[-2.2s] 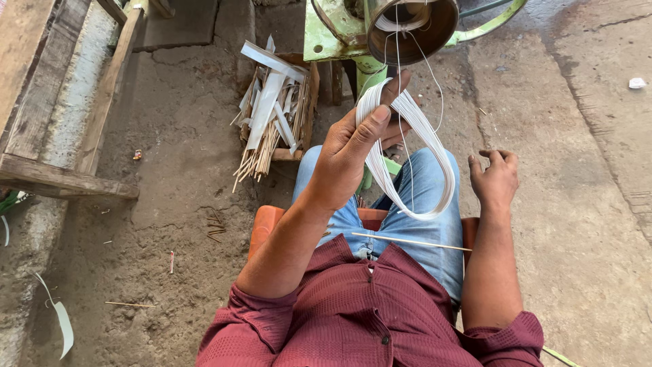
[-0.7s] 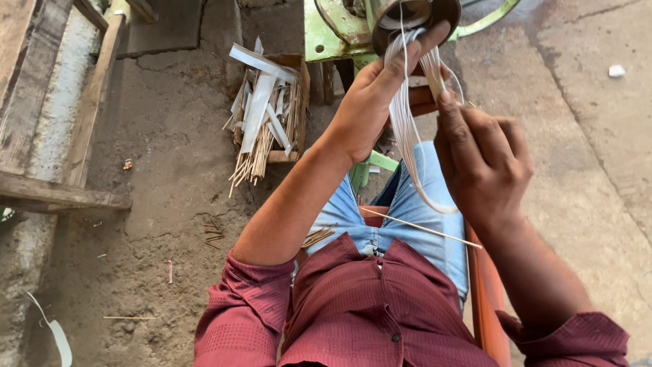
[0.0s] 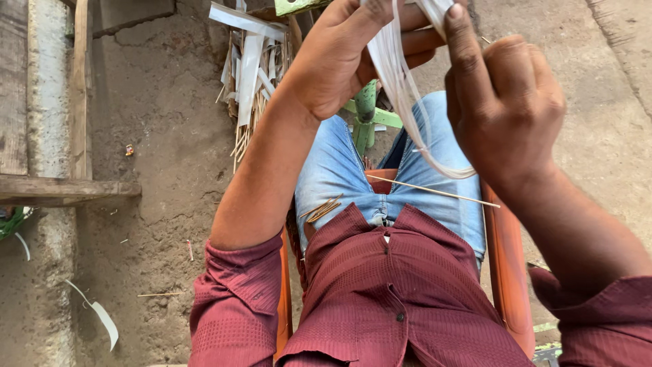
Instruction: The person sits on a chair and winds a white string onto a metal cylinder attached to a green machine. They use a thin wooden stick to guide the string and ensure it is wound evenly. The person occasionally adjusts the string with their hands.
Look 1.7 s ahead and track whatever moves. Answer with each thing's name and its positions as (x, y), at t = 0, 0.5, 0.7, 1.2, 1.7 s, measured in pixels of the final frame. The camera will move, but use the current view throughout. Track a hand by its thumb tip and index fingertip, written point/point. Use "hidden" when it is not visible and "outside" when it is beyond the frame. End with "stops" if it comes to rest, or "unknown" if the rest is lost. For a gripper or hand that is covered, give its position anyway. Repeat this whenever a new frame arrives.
coil of white string: (413, 87) (428, 95) (426, 100) (417, 101) (429, 108)
right hand: (480, 52)/(458, 11) (509, 54)/(488, 44) (514, 62)/(495, 54) (511, 60)/(501, 71) (511, 30)/(501, 28)

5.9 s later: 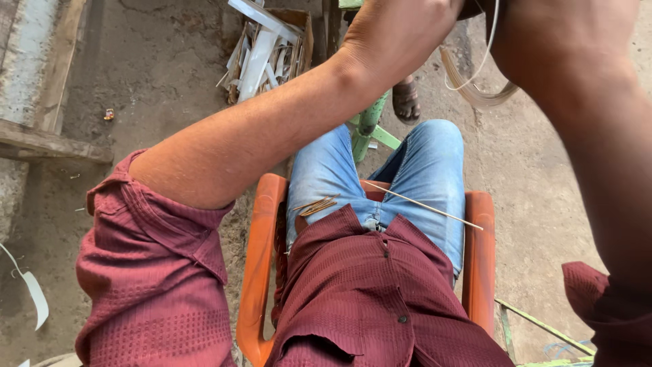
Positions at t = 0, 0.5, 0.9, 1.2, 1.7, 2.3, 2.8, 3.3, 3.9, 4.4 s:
coil of white string: hidden hidden (488, 72) (499, 58) (467, 33) outside (480, 13) outside (482, 31) (492, 15)

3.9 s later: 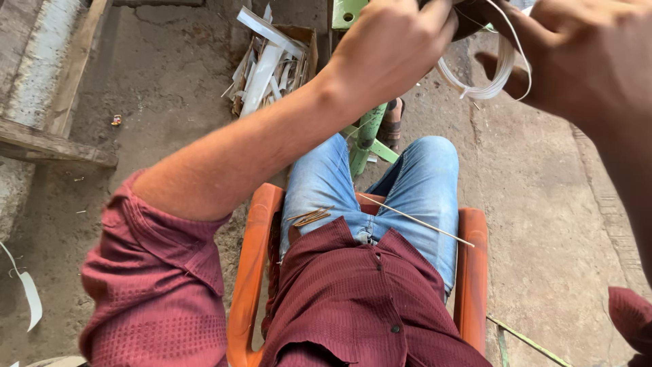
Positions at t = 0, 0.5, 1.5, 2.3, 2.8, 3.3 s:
coil of white string: (479, 63) (488, 49) (470, 3) hidden hidden hidden
left hand: (424, 30)/(418, 16) (426, 33)/(400, 26) (420, 13)/(416, 5) outside/(426, 3) (414, 20)/(414, 19) (400, 10)/(398, 13)
right hand: (498, 53)/(507, 49) (495, 42)/(503, 29) unknown

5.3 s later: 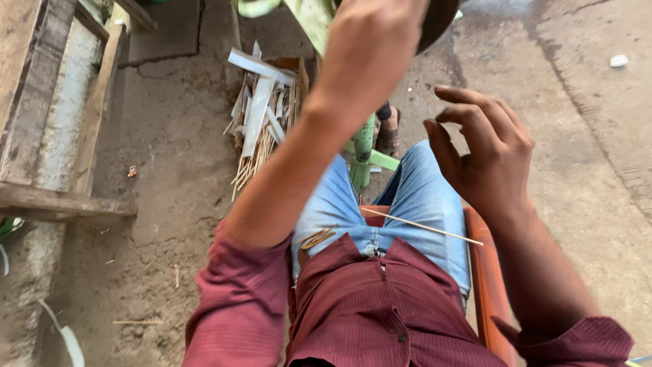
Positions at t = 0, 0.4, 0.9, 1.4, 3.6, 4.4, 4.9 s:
coil of white string: hidden (382, 34) hidden hidden hidden (400, 45) hidden
hollow metal cylinder: (433, 18) (394, 38) (396, 35) (404, 34) hidden (414, 16) outside
left hand: (396, 21)/outside (357, 50)/(367, 23) (378, 45)/(382, 6) (384, 42)/(382, 24) (368, 48)/(367, 37) (348, 77)/(339, 62) unknown
right hand: (428, 118)/(444, 122) (393, 62)/(399, 61) (403, 59)/(411, 43) (414, 48)/(424, 60) (407, 34)/(424, 37) (412, 63)/(420, 26) (514, 108)/(524, 77)

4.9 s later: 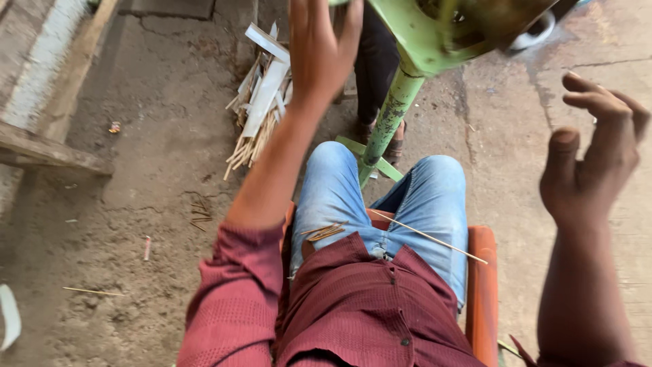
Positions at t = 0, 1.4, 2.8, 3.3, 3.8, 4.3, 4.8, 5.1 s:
thin wooden stick: (428, 236) (428, 236) (428, 236) (428, 236) (431, 244) (440, 230) (463, 242) (500, 243)
hollow metal cylinder: (520, 15) (463, 32) (444, 46) (458, 50) (438, 43) (441, 52) (489, 65) (460, 58)
right hand: (559, 128)/(564, 105) (480, 54)/(457, 28) unknown

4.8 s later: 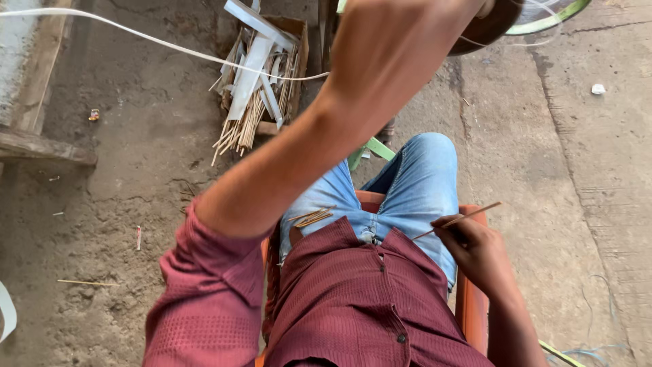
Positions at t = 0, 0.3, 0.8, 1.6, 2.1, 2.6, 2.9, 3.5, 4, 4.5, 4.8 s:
coil of white string: hidden hidden hidden (453, 6) (447, 7) (441, 8) (426, 7) (419, 10) (428, 11) (426, 12) (412, 20)
thin wooden stick: (456, 220) (497, 223) (532, 233) (497, 211) (437, 219) (492, 206) (493, 167) stops
hollow metal cylinder: (487, 20) (453, 13) (477, 4) outside outside outside outside outside outside outside outside
left hand: outside (405, 64)/(439, 28) (422, 40)/(447, 6) (445, 34)/outside outside (429, 12)/outside (410, 12)/outside (400, 20)/outside (409, 16)/outside (408, 14)/outside (404, 56)/(377, 12)
right hand: (439, 234)/(439, 224) (469, 210)/(471, 201) (499, 197)/(516, 195) (455, 209)/(457, 201) (418, 223)/(420, 216) (451, 189)/(455, 185) (472, 154)/(478, 155) (473, 156)/(477, 159) stops

